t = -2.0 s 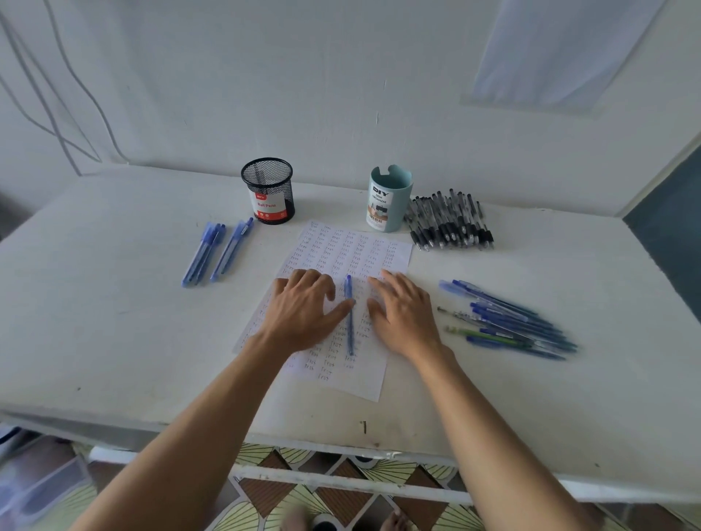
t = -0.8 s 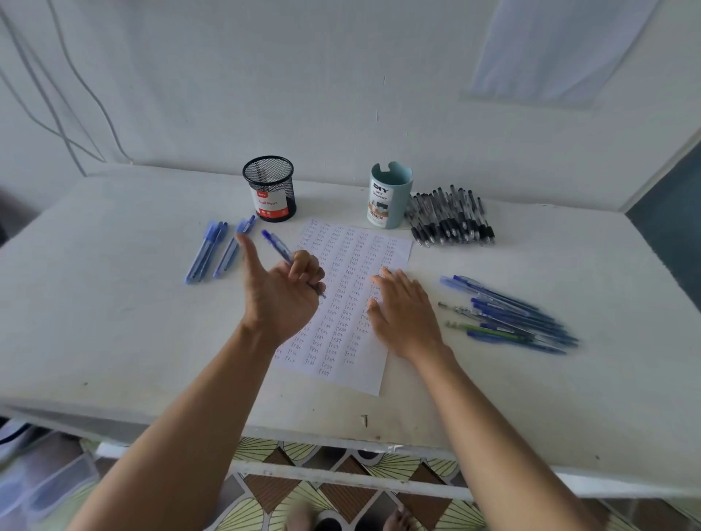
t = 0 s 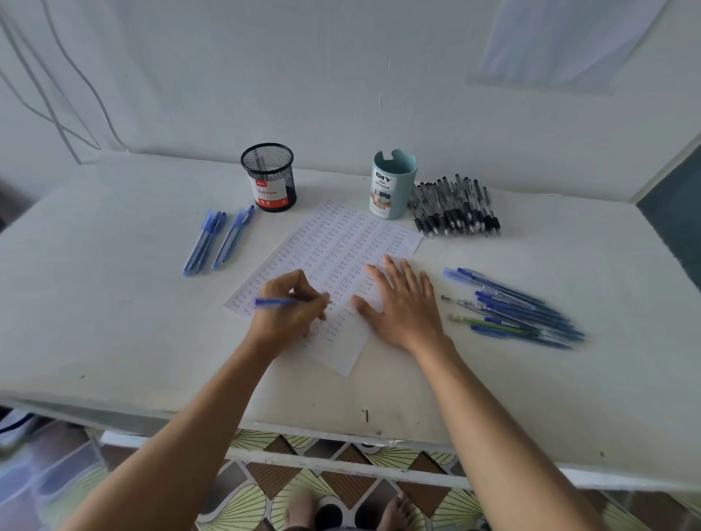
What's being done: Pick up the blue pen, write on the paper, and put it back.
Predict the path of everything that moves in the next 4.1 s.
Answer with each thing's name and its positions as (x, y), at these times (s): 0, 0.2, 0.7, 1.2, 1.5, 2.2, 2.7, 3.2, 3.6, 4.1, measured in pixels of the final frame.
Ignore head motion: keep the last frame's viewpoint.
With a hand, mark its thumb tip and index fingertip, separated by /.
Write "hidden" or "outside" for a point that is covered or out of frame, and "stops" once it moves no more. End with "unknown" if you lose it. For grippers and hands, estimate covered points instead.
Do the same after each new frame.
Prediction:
blue retractable pen: (292, 302) (291, 302) (297, 304) (302, 308) (301, 307) (285, 300) (304, 281) (229, 237) (189, 246) (191, 251)
left hand: (323, 301)/(306, 308) (308, 318)/(292, 314) (304, 316)/(296, 311) (313, 319)/(298, 315) (313, 320)/(299, 315) (305, 300)/(302, 293) (311, 271)/(319, 266) (232, 251)/(237, 221) (193, 246)/(197, 245) (319, 263)/(323, 243)

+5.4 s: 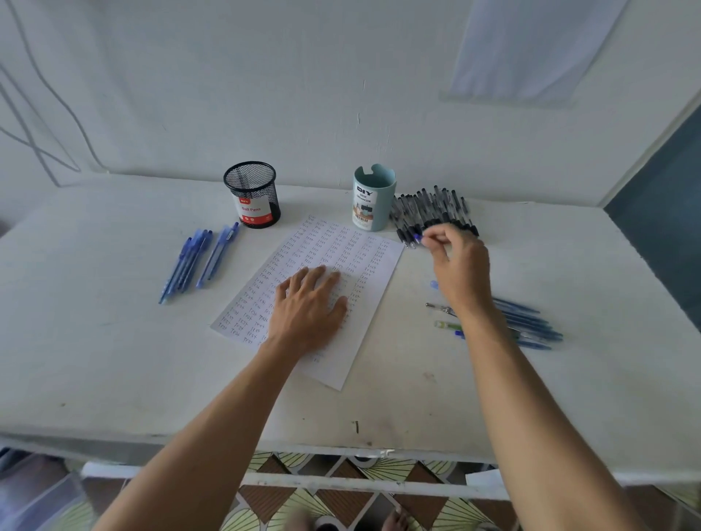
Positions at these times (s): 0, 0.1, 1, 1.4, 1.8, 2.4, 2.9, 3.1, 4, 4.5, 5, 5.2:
blue retractable pen: (447, 245) (431, 228) (337, 314) (345, 310) (334, 277) (301, 270) (264, 300) (268, 315) (270, 318) (275, 319) (278, 319) (273, 315)
left hand: (343, 293)/(335, 266) (343, 295)/(335, 267) (349, 308)/(335, 311) (352, 300)/(331, 310) (337, 274)/(333, 283) (291, 228)/(294, 277) (271, 269)/(301, 298) (310, 316)/(295, 319) (282, 336)/(269, 329) (286, 338)/(273, 329) stops
right hand: (426, 238)/(425, 235) (409, 224)/(406, 218) (372, 297)/(368, 275) (366, 297)/(369, 270) (370, 296)/(370, 270) (349, 310)/(367, 273) stops

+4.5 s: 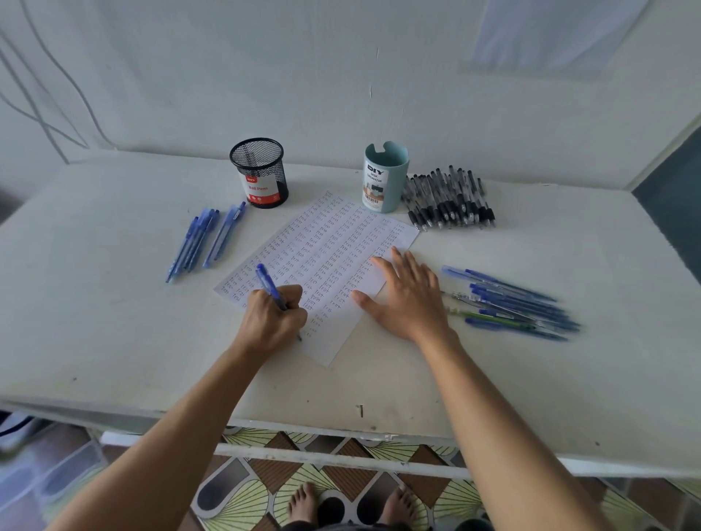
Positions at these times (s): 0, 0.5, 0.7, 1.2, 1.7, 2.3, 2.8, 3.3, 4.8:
white sheet of paper with writing: (321, 272) (321, 272) (321, 272) (321, 272) (321, 272) (313, 289) stops
blue retractable pen: (279, 301) (283, 301) (278, 297) (284, 280) (287, 266) (166, 241) (172, 245) (178, 249) (178, 249)
clear-barrel blue stick pen: (489, 282) (489, 282) (489, 282) (489, 282) (489, 282) (489, 282) (489, 282) (489, 282) (344, 304)
translucent blue pen cap: (453, 272) (453, 272) (453, 272) (453, 272) (453, 272) (453, 272) (453, 272) (453, 272) (367, 277)
left hand: (292, 320)/(278, 311) (297, 319)/(282, 312) (294, 317)/(282, 309) (287, 257)/(310, 268) (291, 253)/(311, 263) (165, 259)/(160, 244) (197, 247)/(180, 239) (342, 280)/(333, 250) (292, 265)/(298, 249)
right hand: (357, 292)/(375, 255) (355, 291)/(375, 255) (354, 292)/(375, 255) (356, 292)/(376, 254) (348, 290)/(374, 255) (357, 306)/(362, 260) (357, 305)/(362, 261) (383, 276)/(374, 260) (369, 283)/(358, 265)

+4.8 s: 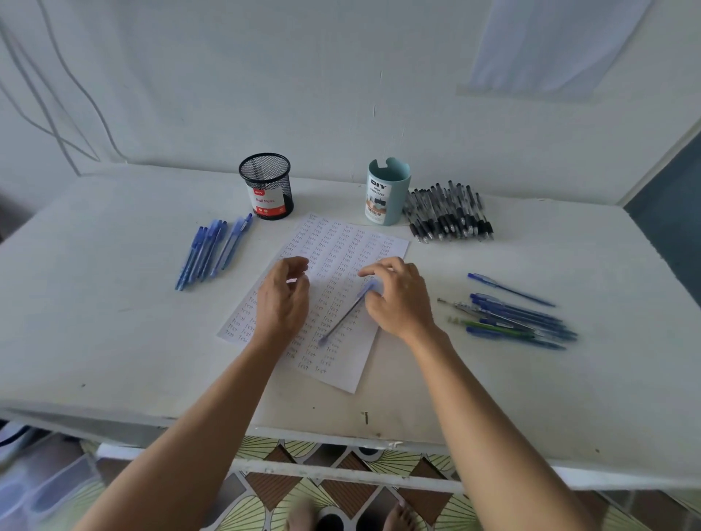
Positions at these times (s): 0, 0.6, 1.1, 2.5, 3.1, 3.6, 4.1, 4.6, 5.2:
clear-barrel blue stick pen: (348, 313) (348, 261) (332, 258) (287, 253) (289, 290) (288, 330) (289, 332) (295, 334) (298, 334)
translucent blue pen cap: (371, 287) (382, 277) (360, 284) (380, 284) (389, 277) stops
left hand: (299, 275)/(304, 259) (289, 259)/(301, 276) (336, 247)/(345, 256) (299, 249)/(294, 252) (322, 284)/(310, 288) (307, 345)/(290, 344) (306, 344)/(289, 343) (309, 345)/(293, 343) (309, 345)/(297, 343)
right hand: (373, 293)/(362, 275) (367, 273)/(367, 278) (347, 276)/(344, 288) (370, 282)/(369, 272) (331, 321)/(337, 294) stops

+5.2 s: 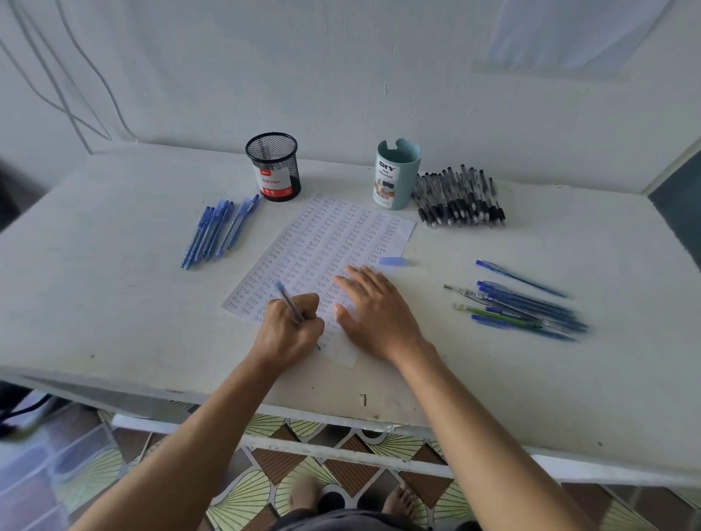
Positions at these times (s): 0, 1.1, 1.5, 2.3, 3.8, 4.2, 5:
white sheet of paper with writing: (323, 273) (323, 273) (323, 273) (323, 273) (323, 273) (323, 273) (329, 224)
clear-barrel blue stick pen: (298, 314) (312, 260) (310, 251) (306, 256) (192, 234) stops
translucent blue pen cap: (393, 262) (384, 261) (371, 253) (344, 258) (198, 214) stops
left hand: (310, 326)/(297, 324) (316, 260)/(323, 259) (315, 250)/(321, 254) (311, 252)/(315, 259) (195, 248)/(193, 230) (271, 260)/(264, 239) (314, 253)/(315, 253)
right hand: (338, 303)/(339, 274) (400, 264)/(398, 255) (386, 260)/(383, 256) (355, 260)/(351, 257) (328, 279)/(339, 249) (340, 272)/(339, 250) (414, 245)/(438, 218)

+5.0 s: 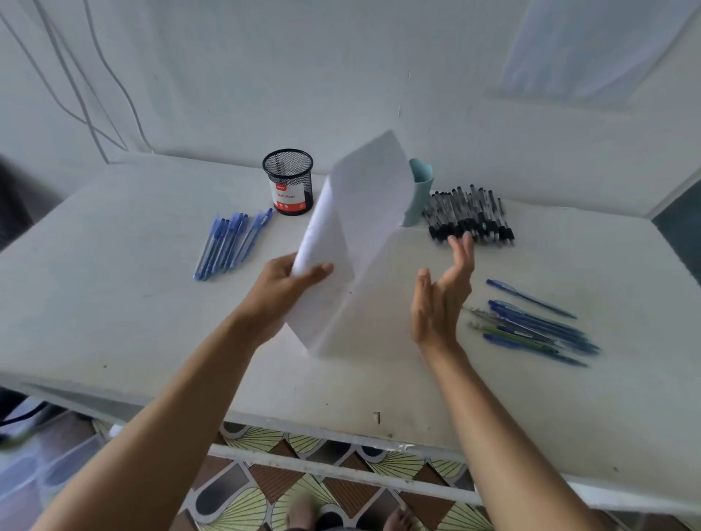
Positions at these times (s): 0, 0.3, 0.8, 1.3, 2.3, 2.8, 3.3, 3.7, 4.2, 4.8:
white sheet of paper with writing: (348, 241) (340, 280) (335, 309) (356, 318) (356, 318) (356, 318) (356, 318) (347, 330) (341, 339) (333, 337)
slim blue retractable pen: (531, 299) (531, 299) (531, 299) (531, 299) (462, 264) (371, 313) (358, 308) (345, 276) (344, 228) (319, 218)
left hand: (331, 269)/(331, 268) (306, 278)/(307, 282) (251, 276)/(288, 258) (353, 291)/(345, 261) (352, 293)/(346, 263) (352, 292)/(344, 265) (365, 289)/(349, 285) (347, 262)/(339, 274) (351, 196)/(335, 238) (336, 201)/(336, 218)
right hand: (429, 263)/(453, 237) (372, 288)/(364, 262) (377, 295)/(362, 272) (378, 301)/(375, 286) (435, 251)/(417, 248) (374, 272)/(383, 260) (402, 282)/(399, 261) (387, 287)/(395, 268) (366, 302)/(383, 276) (366, 302)/(375, 268)

